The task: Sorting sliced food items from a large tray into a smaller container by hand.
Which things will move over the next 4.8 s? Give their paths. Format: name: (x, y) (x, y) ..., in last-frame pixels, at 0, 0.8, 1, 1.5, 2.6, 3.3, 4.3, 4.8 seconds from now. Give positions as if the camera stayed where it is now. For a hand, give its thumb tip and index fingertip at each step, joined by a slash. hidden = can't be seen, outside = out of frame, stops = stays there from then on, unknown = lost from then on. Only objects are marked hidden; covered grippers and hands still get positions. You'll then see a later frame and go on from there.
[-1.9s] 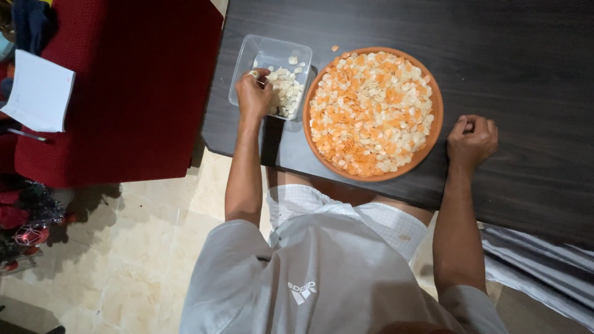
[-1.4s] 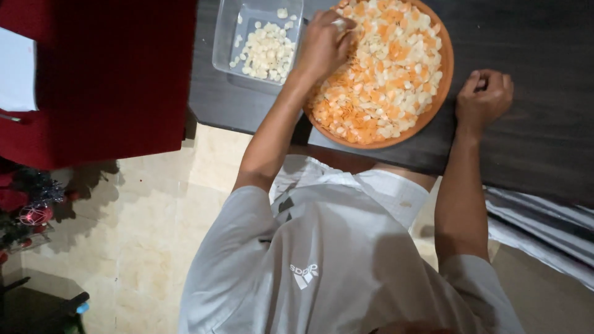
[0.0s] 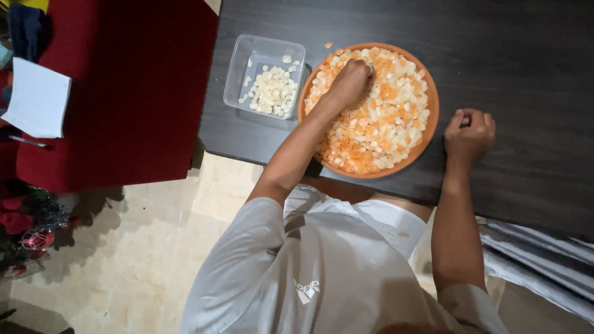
left hand: (359, 79)/(363, 89) (318, 48)/(321, 47) (275, 61)/(277, 64) (295, 76)/(296, 77) (366, 65)/(363, 75) (357, 51)/(357, 52) (250, 90)/(256, 82) (334, 66)/(338, 69)

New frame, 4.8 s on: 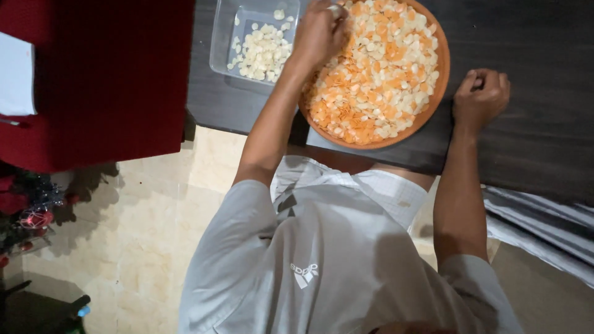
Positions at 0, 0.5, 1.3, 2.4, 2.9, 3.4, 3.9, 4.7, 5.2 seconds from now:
left hand: (335, 21)/(339, 25) (360, 28)/(363, 36) (299, 28)/(298, 27) unknown

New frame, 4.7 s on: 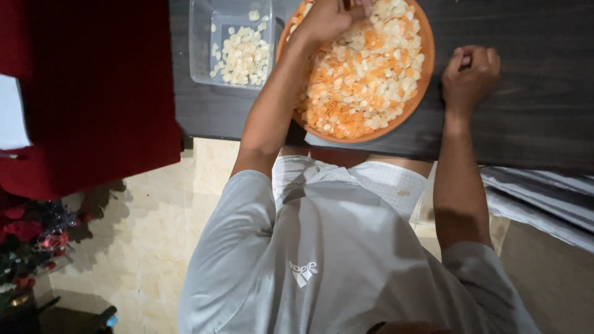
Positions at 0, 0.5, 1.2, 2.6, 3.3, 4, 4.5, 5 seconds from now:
pale round slice: hidden hidden hidden hidden hidden (318, 41) (319, 38) (295, 27)
left hand: (364, 14)/(366, 9) (228, 48)/(233, 43) (328, 32)/(340, 26) (233, 42)/(231, 43) (330, 41)/(345, 35) (316, 37)/(316, 36) (317, 38)/(321, 41) (290, 30)/(291, 36)

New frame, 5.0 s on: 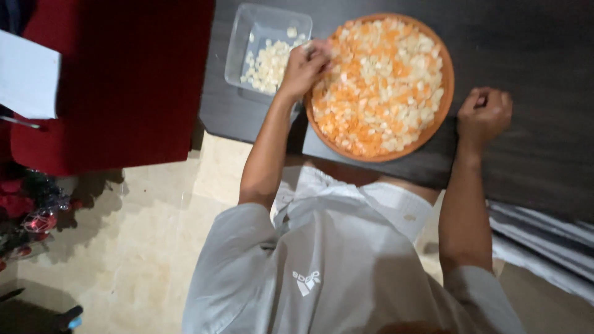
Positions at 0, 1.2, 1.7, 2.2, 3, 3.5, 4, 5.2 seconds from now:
left hand: (327, 53)/(328, 58) (300, 118)/(302, 115) (300, 118)/(303, 115) (302, 118)/(306, 116) (302, 118)/(306, 116) (300, 118)/(304, 115) (304, 118)/(308, 116) (306, 116)/(307, 115)
right hand: (479, 91)/(479, 98) (474, 71)/(472, 76) unknown

